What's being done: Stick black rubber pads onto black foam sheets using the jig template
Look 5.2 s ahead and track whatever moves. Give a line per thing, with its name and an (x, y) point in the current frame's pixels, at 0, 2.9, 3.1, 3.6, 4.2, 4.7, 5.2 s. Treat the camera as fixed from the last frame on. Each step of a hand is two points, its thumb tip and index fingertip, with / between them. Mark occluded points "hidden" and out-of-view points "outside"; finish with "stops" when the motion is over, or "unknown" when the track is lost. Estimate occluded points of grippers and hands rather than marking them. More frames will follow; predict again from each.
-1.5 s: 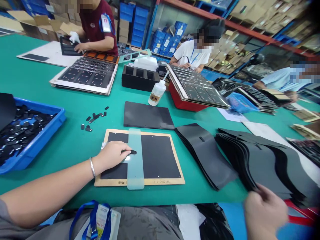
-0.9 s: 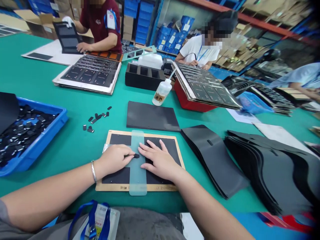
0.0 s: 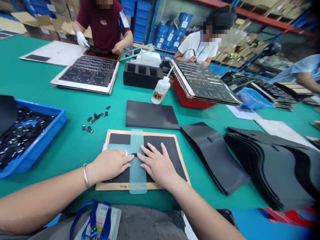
translucent green T-shaped jig template: (137, 161) (118, 154) (134, 161) stops
black foam sheet: (150, 159) (237, 146) (222, 156) (220, 156) (214, 155) stops
small black rubber pad: (135, 155) (219, 129) (210, 140) stops
left hand: (129, 163)/(133, 156) (117, 137)/(118, 141) (125, 148)/(127, 144) (125, 150)/(127, 148) (130, 153)/(138, 149) (127, 145)/(138, 150) (132, 158)/(129, 163)
right hand: (141, 163)/(137, 155) (270, 171)/(266, 170) (253, 175)/(252, 179) (245, 176)/(247, 179) (148, 166)/(143, 158) (125, 163)/(122, 165) (136, 154)/(136, 158)

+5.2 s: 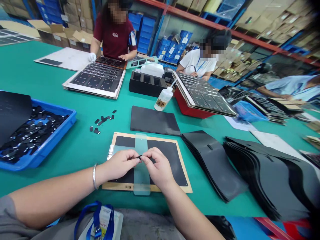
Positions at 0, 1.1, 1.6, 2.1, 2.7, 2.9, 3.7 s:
left hand: (139, 159)/(136, 165) (134, 156)/(137, 157) (138, 157)/(140, 159) (138, 158)/(140, 160) (135, 164)/(137, 159) (135, 165)/(136, 159) (129, 149)/(130, 148)

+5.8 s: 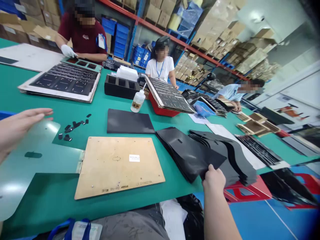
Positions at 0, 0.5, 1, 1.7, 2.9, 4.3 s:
black foam sheet: (130, 122) (130, 122) (130, 122) (130, 122) (131, 120) (138, 141)

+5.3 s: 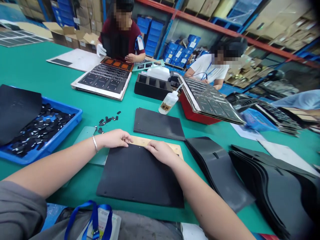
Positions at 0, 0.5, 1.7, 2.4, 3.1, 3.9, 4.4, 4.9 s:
translucent green T-shaped jig template: (87, 138) (87, 138) (87, 138) (87, 138) (138, 161) (143, 164) stops
black foam sheet: (142, 175) (146, 164) (153, 165) stops
left hand: (128, 146)/(133, 143) (129, 138)/(130, 139) (130, 156)/(130, 138) (111, 207)/(125, 184) (110, 170)/(115, 165) (118, 116)/(120, 114) (112, 123)/(115, 119) (111, 123)/(112, 122)
right hand: (147, 144)/(148, 149) (149, 141)/(152, 142) (141, 151)/(141, 140) (142, 207)/(136, 186) (165, 181)/(162, 167) (146, 170)/(142, 161) stops

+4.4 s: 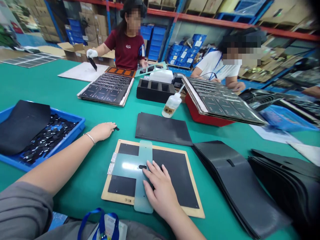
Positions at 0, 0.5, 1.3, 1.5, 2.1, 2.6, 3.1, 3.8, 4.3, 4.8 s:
small black rubber pad: hidden hidden hidden hidden (119, 131) (142, 172) (139, 168) (139, 168) (139, 162) (140, 164)
right hand: (146, 181)/(142, 170) (147, 181)/(142, 170) (147, 181)/(142, 170) (147, 180)/(142, 170) (147, 180)/(142, 171) (143, 174)/(142, 169) (144, 168)/(141, 168) (171, 168)/(167, 168) unknown

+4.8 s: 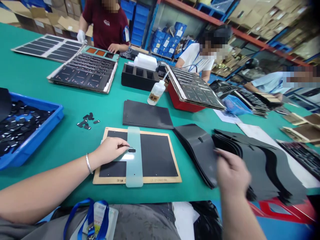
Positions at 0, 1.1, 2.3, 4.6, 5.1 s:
black foam sheet: (146, 155) (146, 155) (146, 155) (210, 152) hidden
small black rubber pad: (131, 147) (133, 151) (132, 151) (191, 140) hidden
left hand: (128, 147)/(130, 148) (131, 151)/(134, 152) (132, 161)/(134, 156) unknown
right hand: (200, 152)/(193, 145) (137, 160)/(134, 141) (137, 160)/(135, 141) (245, 169)/(243, 161) unknown

